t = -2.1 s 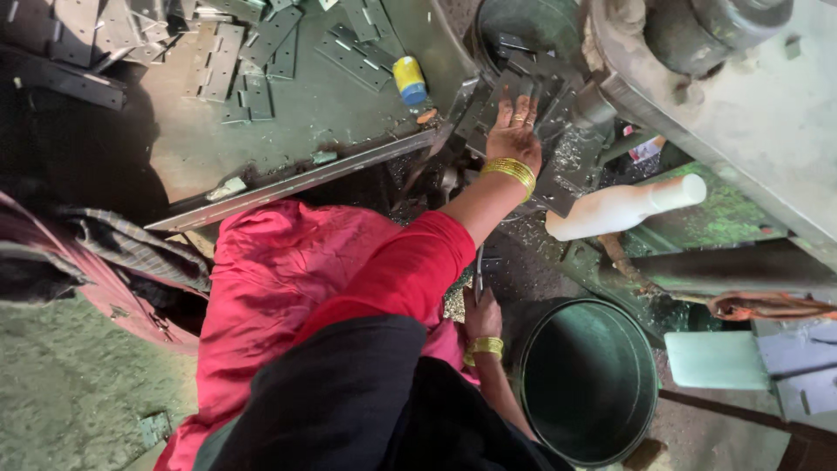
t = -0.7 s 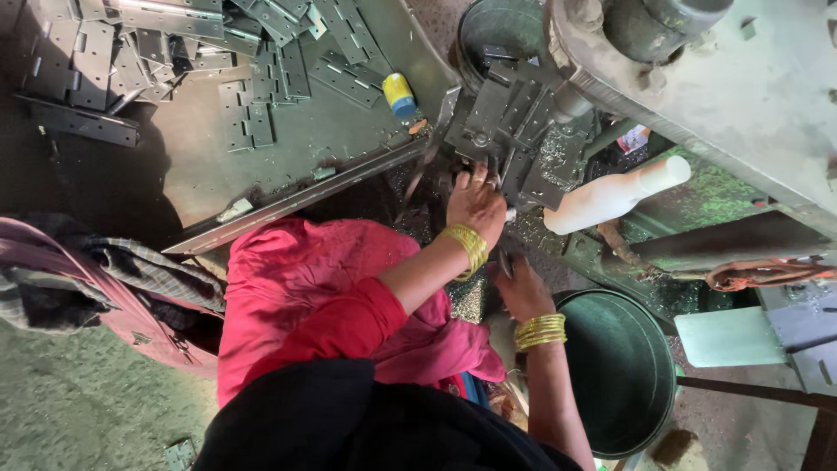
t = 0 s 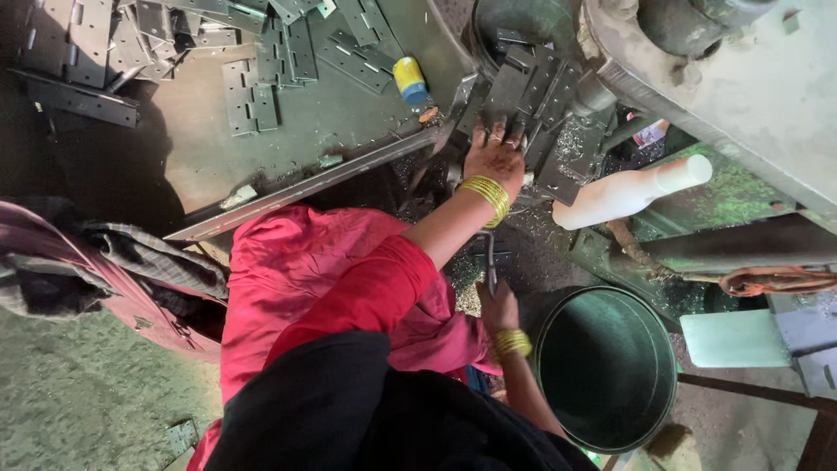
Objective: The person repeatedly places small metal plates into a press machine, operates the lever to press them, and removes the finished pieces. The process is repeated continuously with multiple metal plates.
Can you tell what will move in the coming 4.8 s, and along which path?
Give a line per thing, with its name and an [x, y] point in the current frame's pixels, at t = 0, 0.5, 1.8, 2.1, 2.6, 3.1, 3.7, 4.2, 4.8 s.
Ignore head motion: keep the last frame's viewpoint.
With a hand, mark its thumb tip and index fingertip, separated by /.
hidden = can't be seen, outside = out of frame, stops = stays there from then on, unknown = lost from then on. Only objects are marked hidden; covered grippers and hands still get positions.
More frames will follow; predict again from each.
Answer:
metal press lever: [490, 266] [488, 267] [513, 307] [517, 268] [505, 255] [501, 262] [495, 257] [498, 258] [522, 252]
folded steel hinge: [526, 124] [531, 120] [522, 231] [571, 138] [532, 131] [536, 118] [538, 93] stops
open steel hinge: [250, 98] [250, 98] [250, 98] [250, 98] [250, 98] [250, 98] [250, 98] [250, 98] [256, 150]
folded steel hinge: [301, 51] [301, 51] [301, 51] [301, 51] [301, 51] [301, 51] [301, 51] [301, 51] [307, 78]
left hand: [503, 171]/[515, 137] [507, 156]/[513, 125] [489, 246]/[501, 238] [564, 166]/[587, 134] [516, 168]/[510, 169] [518, 162]/[517, 154] [528, 137]/[528, 113] [500, 133]/[503, 111] [289, 91]/[272, 90]
right hand: [483, 283]/[496, 290] [481, 281]/[494, 289] [529, 297]/[541, 289] [502, 279]/[533, 266] [493, 270]/[508, 266] [490, 278]/[501, 285] [485, 275]/[495, 279] [485, 280]/[500, 276] [550, 255]/[566, 246]

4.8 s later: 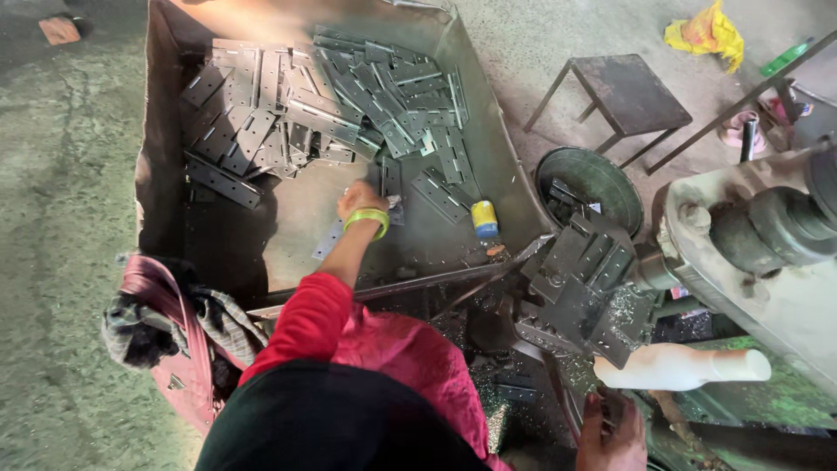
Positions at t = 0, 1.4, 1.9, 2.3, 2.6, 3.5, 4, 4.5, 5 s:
metal press lever: [562, 390] [520, 390] [536, 385] [533, 393] [539, 391] [565, 408] [557, 401] [547, 396] [527, 403]
folded steel hinge: [374, 183] [587, 295] [592, 282] [608, 276] [610, 265] [631, 300] [592, 289] [591, 282] [595, 273]
folded steel hinge: [392, 190] [385, 223] stops
left hand: [372, 194]/[358, 191] [549, 312]/[549, 304] [554, 303]/[548, 298] [561, 309]/[566, 289] [567, 283]/[569, 264] [619, 315]/[629, 305] [555, 315]/[553, 305] [553, 313]/[553, 306] [567, 303]/[559, 290]
right hand: [592, 400]/[607, 395] [509, 407]/[518, 419] [512, 407]/[521, 413] [509, 413]/[515, 420] [510, 409]/[521, 418] [533, 404]/[556, 391] [526, 404]/[549, 389] [516, 411]/[525, 418] [508, 413]/[520, 424]

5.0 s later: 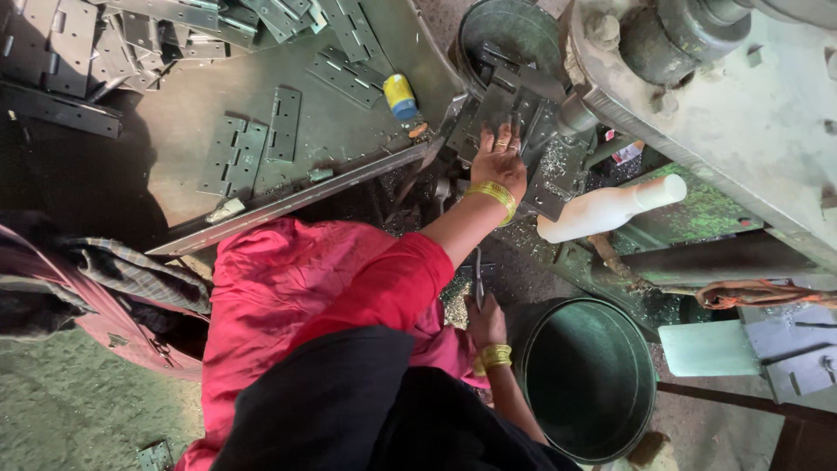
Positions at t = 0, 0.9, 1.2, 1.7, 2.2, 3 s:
metal press lever: [477, 279] [476, 261] [476, 261] [476, 261] [548, 221] [492, 272]
folded steel hinge: [284, 124] [297, 105] [268, 74] [421, 180] [514, 178] [513, 157]
left hand: [514, 172]/[508, 161] [311, 105]/[302, 87] [288, 93]/[279, 81] [429, 191]/[411, 162] [491, 160]/[495, 139] [499, 182]/[497, 163]
right hand: [474, 293]/[488, 300] [548, 270]/[570, 259] [529, 237]/[544, 227] [423, 227]/[443, 196] [518, 219]/[545, 188] [481, 296]/[492, 302]

